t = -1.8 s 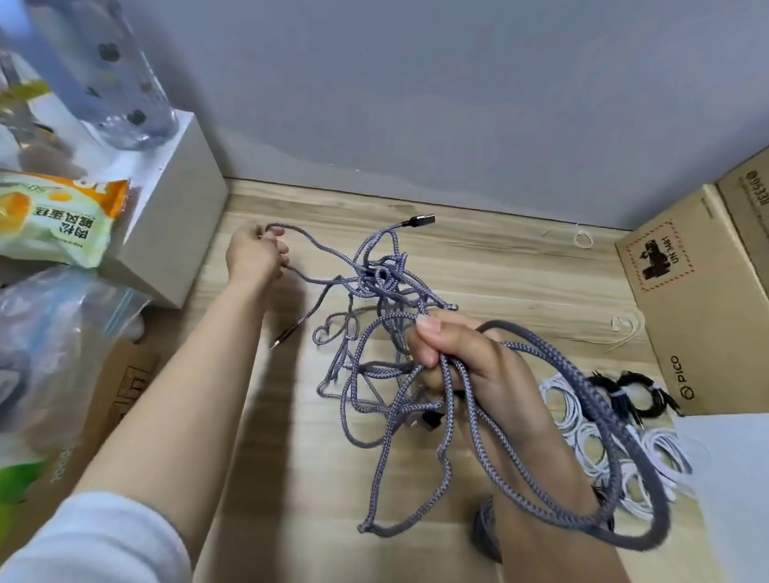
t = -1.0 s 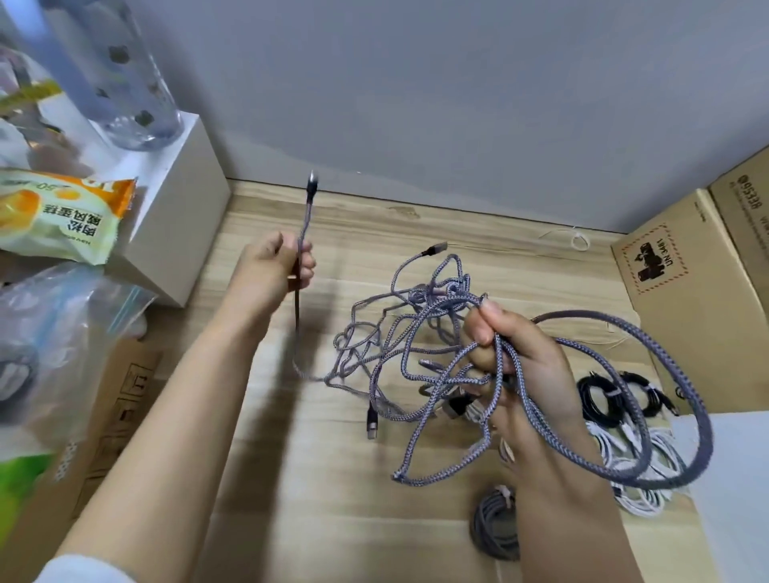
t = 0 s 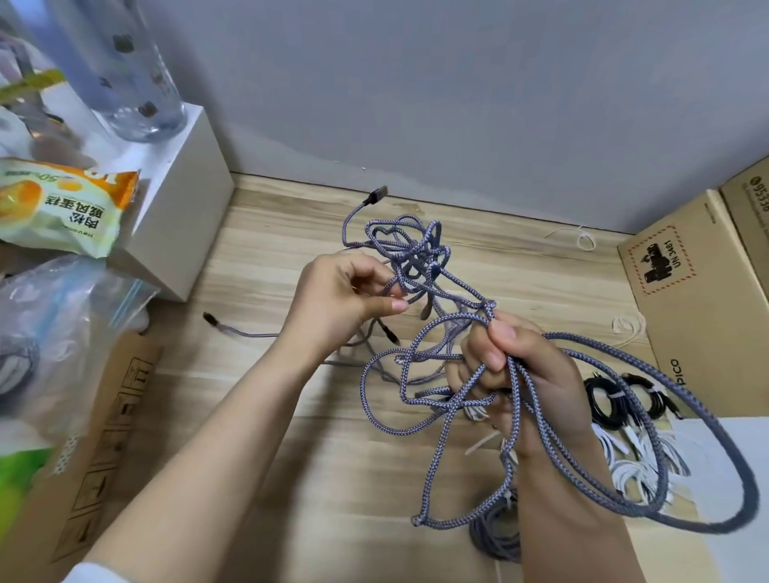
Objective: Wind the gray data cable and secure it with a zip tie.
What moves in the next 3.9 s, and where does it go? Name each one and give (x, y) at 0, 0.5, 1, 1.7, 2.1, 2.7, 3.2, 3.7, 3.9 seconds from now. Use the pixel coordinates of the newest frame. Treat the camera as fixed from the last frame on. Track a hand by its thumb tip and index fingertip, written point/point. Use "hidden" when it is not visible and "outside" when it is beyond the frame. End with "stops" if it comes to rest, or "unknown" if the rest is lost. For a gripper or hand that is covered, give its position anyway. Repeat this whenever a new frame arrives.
tangled gray braided data cable: (463, 337) (461, 332) (460, 335) (443, 361) (448, 352) (455, 354) (472, 366) stops
left hand: (408, 309)/(404, 294) (407, 301)/(378, 288) (341, 257)/(345, 279) (417, 288)/(401, 297) (377, 308)/(387, 309) (401, 298)/(404, 279) (327, 320)/(331, 314) (421, 295)/(420, 286) (415, 290)/(414, 289)
right hand: (502, 327)/(499, 356) (486, 326)/(486, 361) (522, 324)/(515, 360) (435, 352)/(448, 386) (482, 360)/(484, 393) (487, 358)/(488, 386) (529, 326)/(535, 352) (511, 329)/(516, 361) (512, 317)/(532, 354)

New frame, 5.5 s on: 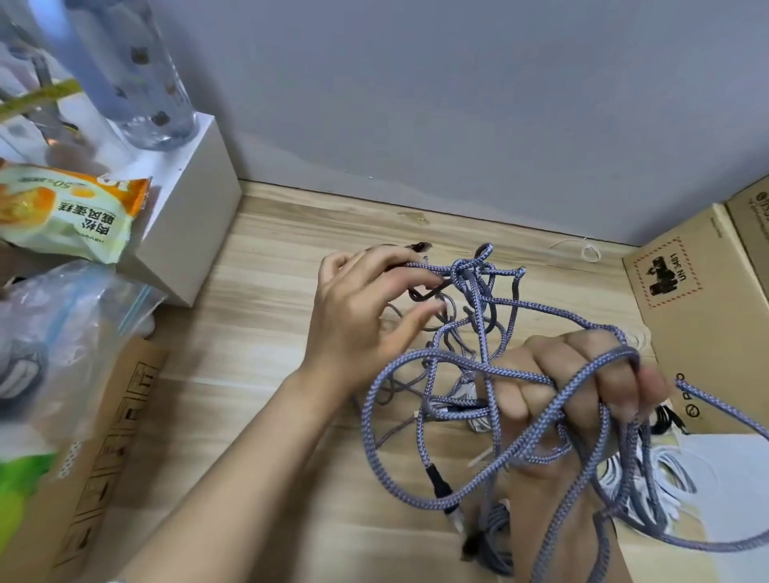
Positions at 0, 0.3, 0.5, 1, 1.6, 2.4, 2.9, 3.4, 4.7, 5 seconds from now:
tangled gray braided data cable: (487, 379) (474, 393) (472, 389) (465, 379) (445, 352) (460, 357) (459, 346) (464, 342) (465, 323) (466, 324)
left hand: (439, 291)/(436, 284) (426, 270)/(419, 283) unknown

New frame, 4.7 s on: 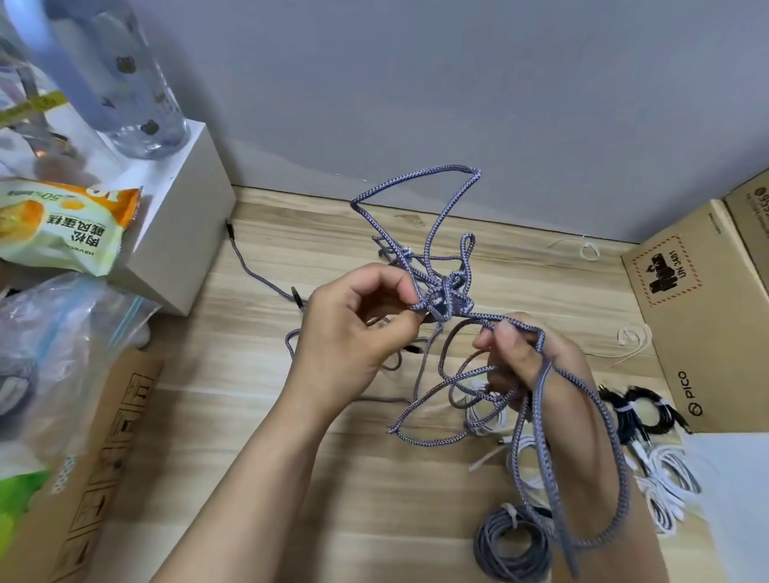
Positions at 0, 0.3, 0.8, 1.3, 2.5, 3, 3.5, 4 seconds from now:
tangled gray braided data cable: (459, 331) (461, 331) (455, 343) (448, 352) (420, 339) (417, 323) (444, 337) (451, 340)
left hand: (418, 317)/(426, 301) (428, 338)/(411, 318) (433, 321)/(408, 333) (396, 320)/(389, 327) (362, 291)/(375, 272) (357, 286)/(330, 278) (427, 323)/(413, 292) (421, 317)/(397, 294)
right hand: (471, 321)/(471, 348) (510, 305)/(486, 340) (503, 320)/(485, 331) (482, 347)/(469, 343) (436, 354)/(440, 366) (451, 341)/(452, 360) (482, 315)/(445, 343) (478, 331)/(465, 367)

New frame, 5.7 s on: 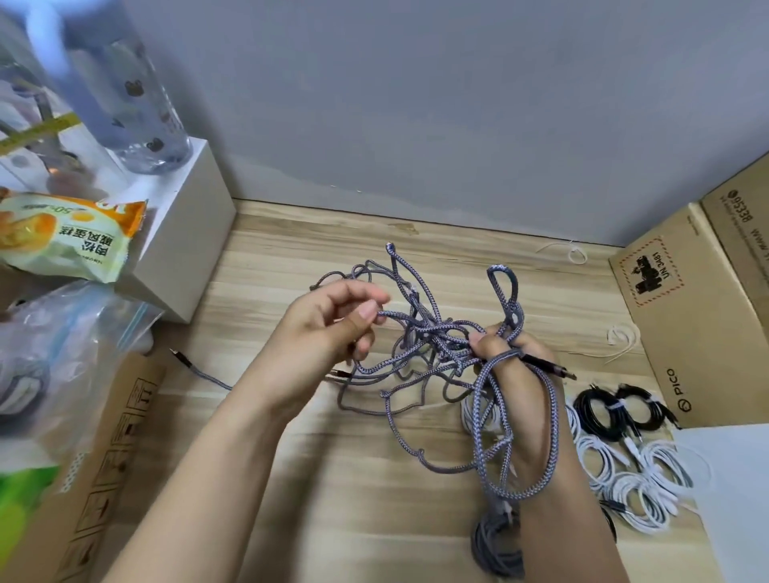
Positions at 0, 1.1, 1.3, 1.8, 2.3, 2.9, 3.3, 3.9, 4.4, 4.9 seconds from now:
tangled gray braided data cable: (447, 349) (456, 359) (465, 361) (470, 358) (470, 356) (465, 356) (462, 357) (458, 353) (457, 356) (465, 355)
left hand: (390, 310)/(386, 299) (362, 321)/(378, 312) (409, 367)/(410, 344) (444, 350)/(438, 304) (435, 317)/(430, 324) (404, 325)/(404, 289) (371, 293)/(380, 279) (327, 264)/(329, 305) (334, 239)/(314, 278) (274, 253)/(281, 281)
right hand: (465, 344)/(463, 366) (494, 328)/(504, 338) (501, 325)/(500, 342) (498, 318)/(479, 335) (500, 332)/(490, 346) (479, 340)/(478, 362) (486, 344)/(482, 363) (500, 345)/(498, 361) (497, 344)/(499, 359) (539, 346)/(528, 355)

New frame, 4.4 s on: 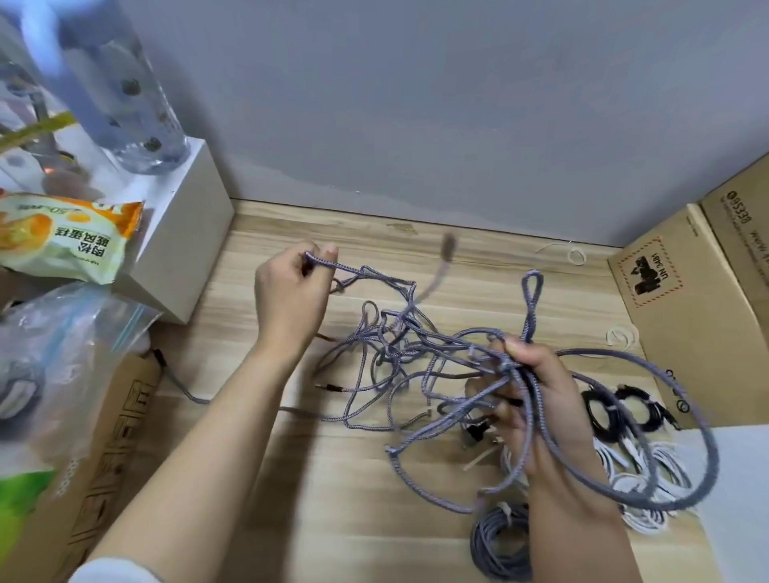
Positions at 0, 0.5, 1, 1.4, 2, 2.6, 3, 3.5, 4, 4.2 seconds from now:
tangled gray braided data cable: (457, 358) (465, 357) (482, 357) (491, 358) (437, 364) (405, 354) (426, 350) (433, 351) (422, 355) (403, 366)
left hand: (333, 240)/(313, 280) (272, 254)/(279, 282) (303, 285)/(295, 284) (424, 317)/(417, 323) (399, 309)/(402, 313) (391, 289)/(401, 279) (360, 300)/(373, 300) (378, 300)/(386, 309) (367, 302)/(348, 298) (362, 307)/(369, 314)
right hand: (497, 346)/(500, 361) (540, 349)/(528, 358) (579, 342)/(571, 363) (554, 348)/(551, 367) (431, 395)/(448, 410) (371, 401)/(393, 396) (437, 373)/(457, 409) (494, 359)/(494, 398) (442, 417)/(466, 447) (412, 444)/(468, 466)

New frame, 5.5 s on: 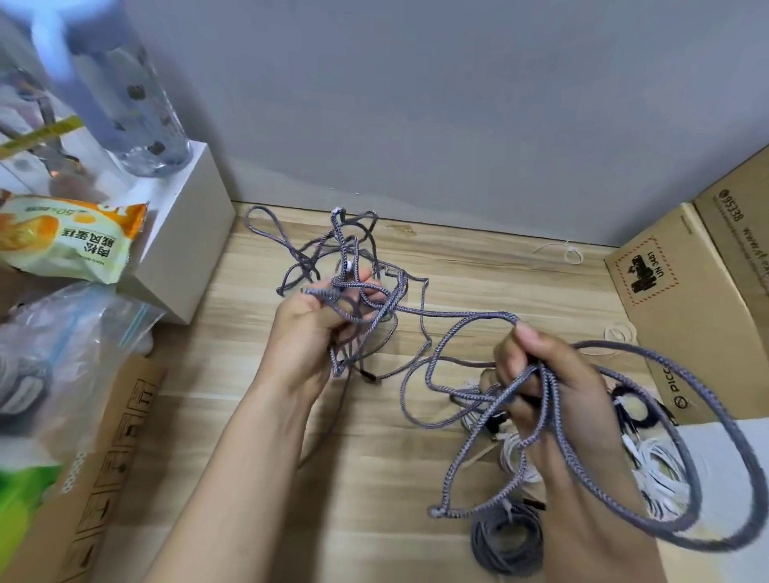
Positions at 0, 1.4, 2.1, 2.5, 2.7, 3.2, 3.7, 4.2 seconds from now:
tangled gray braided data cable: (433, 337) (427, 325) (426, 323) (413, 330) (403, 333) (402, 338) (402, 362) (382, 389)
left hand: (365, 292)/(370, 273) (375, 325)/(407, 288) (386, 304)/(394, 267) (369, 293)/(383, 285) (356, 290)/(370, 290) (406, 397)/(420, 359) (343, 339)/(335, 319) (366, 331)/(367, 370)
right hand: (528, 332)/(511, 375) (530, 300)/(510, 339) (506, 316)/(491, 341) (452, 345)/(452, 369) (452, 334)/(453, 368) (499, 323)/(492, 332) (467, 326)/(452, 344) (378, 383)/(373, 402)

